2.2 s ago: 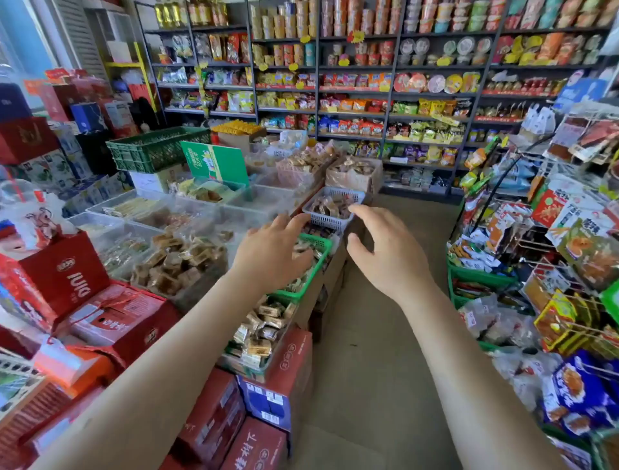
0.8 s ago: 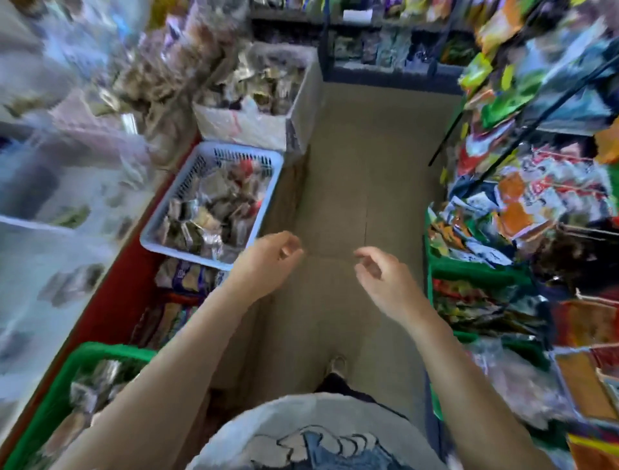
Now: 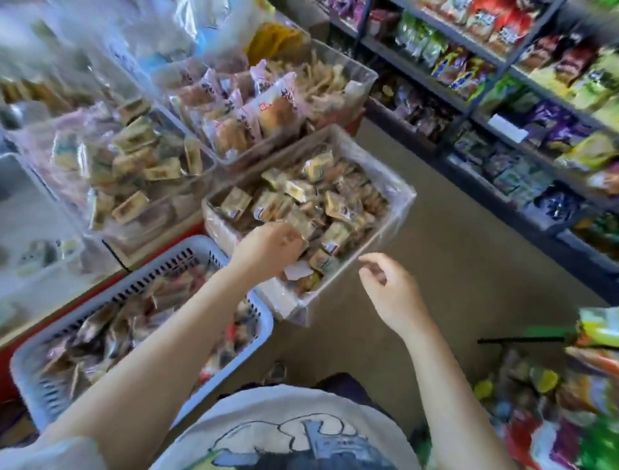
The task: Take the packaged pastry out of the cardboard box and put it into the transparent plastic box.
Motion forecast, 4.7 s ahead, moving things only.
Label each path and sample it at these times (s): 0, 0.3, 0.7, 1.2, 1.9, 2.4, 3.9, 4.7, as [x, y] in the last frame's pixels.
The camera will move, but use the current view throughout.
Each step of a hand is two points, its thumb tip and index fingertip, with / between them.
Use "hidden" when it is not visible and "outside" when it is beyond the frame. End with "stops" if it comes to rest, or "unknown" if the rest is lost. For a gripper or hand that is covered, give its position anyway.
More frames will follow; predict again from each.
wrapped pastry with green label: hidden hidden [311, 178] [281, 185] [269, 205] [256, 205] [23, 252] [23, 252]
wrapped pastry with green label: hidden hidden hidden hidden [322, 148] [310, 172] hidden hidden
wrapped pastry with green label: hidden hidden hidden hidden hidden hidden [117, 126] [71, 148]
left hand: [296, 238]/[295, 243] [305, 184]/[306, 187] [310, 166]/[313, 168] [311, 151]/[302, 157] [274, 170]/[278, 174] [258, 177]/[262, 181] [31, 220]/[39, 222] [26, 153]/[47, 152]
right hand: [365, 266]/[357, 259] [360, 185]/[354, 178] [333, 169]/[327, 159] [315, 149]/[315, 165] [328, 146]/[312, 151] [304, 170]/[304, 173] [124, 126]/[116, 108] [79, 128]/[68, 153]

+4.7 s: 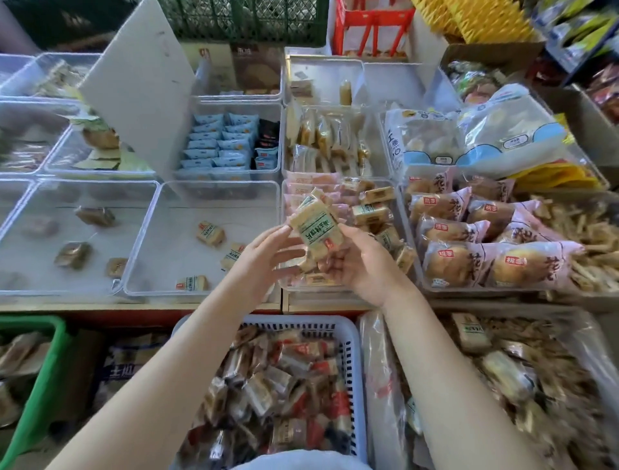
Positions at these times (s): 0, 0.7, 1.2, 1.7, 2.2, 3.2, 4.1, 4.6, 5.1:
wrapped pastry with green label: [317, 229] [252, 277] stops
wrapped pastry with green label: [321, 226] [321, 226] [325, 210] [247, 241] [237, 240] stops
wrapped pastry with green label: [295, 260] [295, 260] [295, 260] [295, 260] [295, 263] [225, 257] hidden hidden hidden
wrapped pastry with green label: hidden [335, 235] [335, 235] [335, 235] [335, 235] [325, 243] [238, 256] [216, 258] [207, 252]
wrapped pastry with green label: hidden hidden hidden hidden hidden [312, 277] [312, 275] [313, 274] [275, 262]
left hand: [290, 230]/[302, 229] [204, 270]/[206, 262] [216, 259]/[224, 255] [237, 240]/[241, 246] [204, 259]/[204, 250] [220, 257]/[214, 250] [238, 252]/[239, 244] [222, 261]/[211, 244] [255, 260]/[250, 245]
right hand: [337, 227]/[314, 238] [298, 257]/[302, 234] [306, 228]/[309, 225] [288, 230]/[275, 238] [296, 274]/[303, 243] [332, 260]/[339, 238] [276, 233]/[254, 264] [301, 282]/[315, 266] [281, 258]/[286, 257]

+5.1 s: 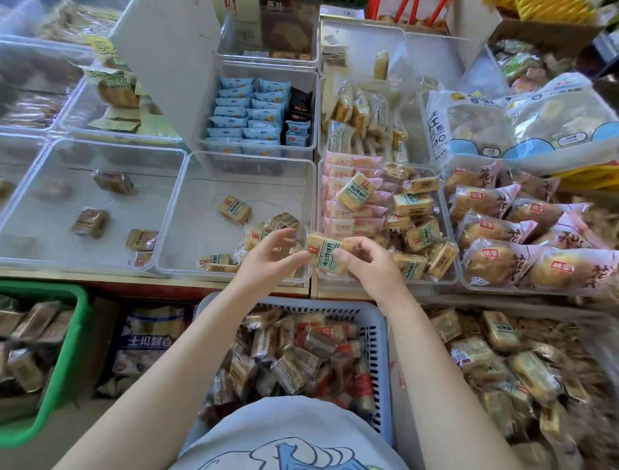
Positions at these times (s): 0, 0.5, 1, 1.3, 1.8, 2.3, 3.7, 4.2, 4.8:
wrapped pastry with green label: [327, 253] [259, 230] [260, 237] [260, 237] [260, 237] [260, 237] hidden hidden hidden
wrapped pastry with green label: [355, 192] [355, 192] [351, 199] [287, 209] [289, 228] [289, 228] hidden hidden hidden
wrapped pastry with green label: hidden hidden hidden [364, 249] [369, 245] [374, 242] [290, 225] stops
wrapped pastry with green label: [410, 265] [410, 265] [410, 265] [410, 265] [410, 265] hidden [385, 260] [364, 255] [250, 235]
left hand: [309, 250]/[298, 232] [256, 234]/[251, 213] [237, 235]/[227, 224] [267, 269]/[247, 250] [274, 271]/[253, 260] [290, 278]/[271, 262] [290, 278]/[270, 266] [295, 269]/[276, 263] [253, 240]/[235, 234]
right hand: [334, 250]/[336, 248] [349, 220]/[353, 191] [336, 201]/[351, 185] [282, 236]/[271, 212] [331, 227]/[338, 208] [358, 244]/[392, 237] [389, 266]/[392, 242] [361, 245]/[376, 240] [388, 255]/[389, 241]

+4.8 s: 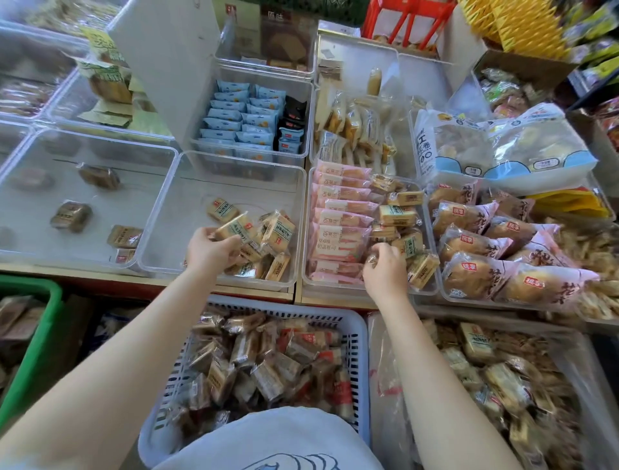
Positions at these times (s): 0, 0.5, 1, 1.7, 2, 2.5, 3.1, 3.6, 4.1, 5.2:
wrapped pastry with green label: [372, 260] [363, 251] [280, 245] [267, 246] [264, 262] stops
wrapped pastry with green label: [423, 270] [423, 270] [423, 270] [401, 244] [366, 247] [300, 237] [255, 204] stops
wrapped pastry with green label: hidden hidden hidden hidden hidden hidden hidden [381, 233] [344, 265] [213, 223]
left hand: [240, 241]/[223, 234] [266, 252]/[269, 246] [282, 255]/[276, 235] [276, 248]/[270, 243] [357, 251]/[349, 245] [299, 244]/[300, 241] [240, 240]/[244, 234] [288, 255]/[297, 255] [331, 265]/[327, 241] [212, 226]/[217, 205]
right hand: [373, 263]/[374, 249] [366, 259]/[371, 250] [337, 257]/[330, 253] [384, 251]/[421, 231] [352, 255]/[388, 222] [364, 246]/[371, 228] [386, 246]/[381, 236] [386, 239]/[389, 226] [334, 274]/[357, 252] [288, 268]/[287, 242]

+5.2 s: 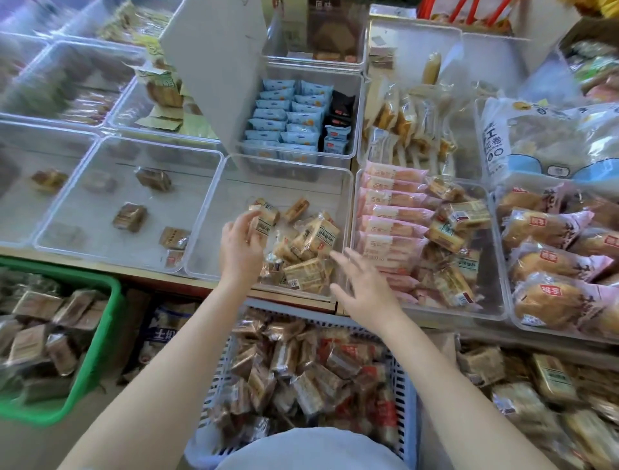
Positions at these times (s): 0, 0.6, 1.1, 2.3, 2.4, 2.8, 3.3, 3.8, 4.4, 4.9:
wrapped pastry with green label: [255, 231] [247, 250] [247, 250] [247, 250] [247, 250] [247, 250] [247, 250] [247, 250] hidden hidden
wrapped pastry with green label: [453, 286] [433, 269] [415, 253] [286, 222] [286, 222] [286, 222] [286, 222] hidden hidden hidden
wrapped pastry with green label: [446, 235] [446, 235] [446, 235] [435, 235] [434, 235] [413, 209] [307, 227] [268, 231] stops
wrapped pastry with green label: [466, 263] [466, 263] [466, 263] [466, 263] [466, 263] [466, 263] [466, 263] [462, 264] [475, 276] [392, 274]
left hand: [254, 235]/[260, 212] [327, 272]/[313, 252] [315, 263]/[294, 234] [313, 260]/[295, 235] [314, 260]/[296, 235] [314, 261]/[297, 238] [313, 260]/[294, 233] [362, 278]/[351, 259] [375, 286]/[379, 286] [379, 278]/[377, 267]
right hand: [332, 282]/[331, 252] [429, 280]/[449, 259] [403, 259]/[433, 245] [448, 251]/[441, 227] [445, 245]/[447, 226] [433, 211]/[432, 212] [331, 229]/[329, 220] [447, 278]/[477, 260] [457, 274]/[488, 272] [408, 249]/[378, 275]

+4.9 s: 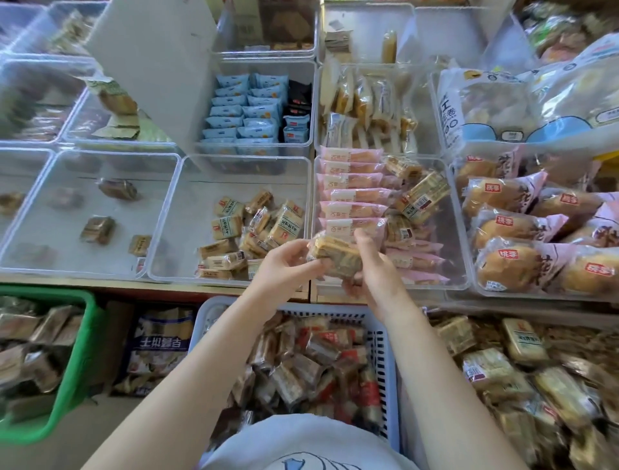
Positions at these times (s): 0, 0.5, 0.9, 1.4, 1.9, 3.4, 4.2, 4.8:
wrapped pastry with green label: [336, 254] [229, 240] [225, 240] [223, 239] hidden hidden hidden hidden
wrapped pastry with green label: [399, 231] [396, 225] [399, 231] [305, 258] [248, 231] hidden hidden hidden
wrapped pastry with green label: [424, 195] [424, 195] [424, 195] [424, 195] [428, 195] [244, 234] [258, 244] [258, 244]
wrapped pastry with green label: hidden hidden hidden hidden [408, 210] [408, 210] [426, 221] [225, 223]
left hand: [328, 260]/[327, 250] [224, 244]/[219, 237] [227, 249]/[212, 236] [305, 252]/[307, 228] [243, 241]/[239, 220] [302, 242]/[291, 219] [338, 251]/[322, 218] [220, 231]/[215, 201]
right hand: [354, 229]/[332, 258] [384, 253]/[393, 225] [397, 237]/[405, 230] [339, 227]/[311, 253] [401, 229]/[414, 197] [398, 237]/[395, 227] [434, 216]/[439, 222] [302, 273]/[299, 248]

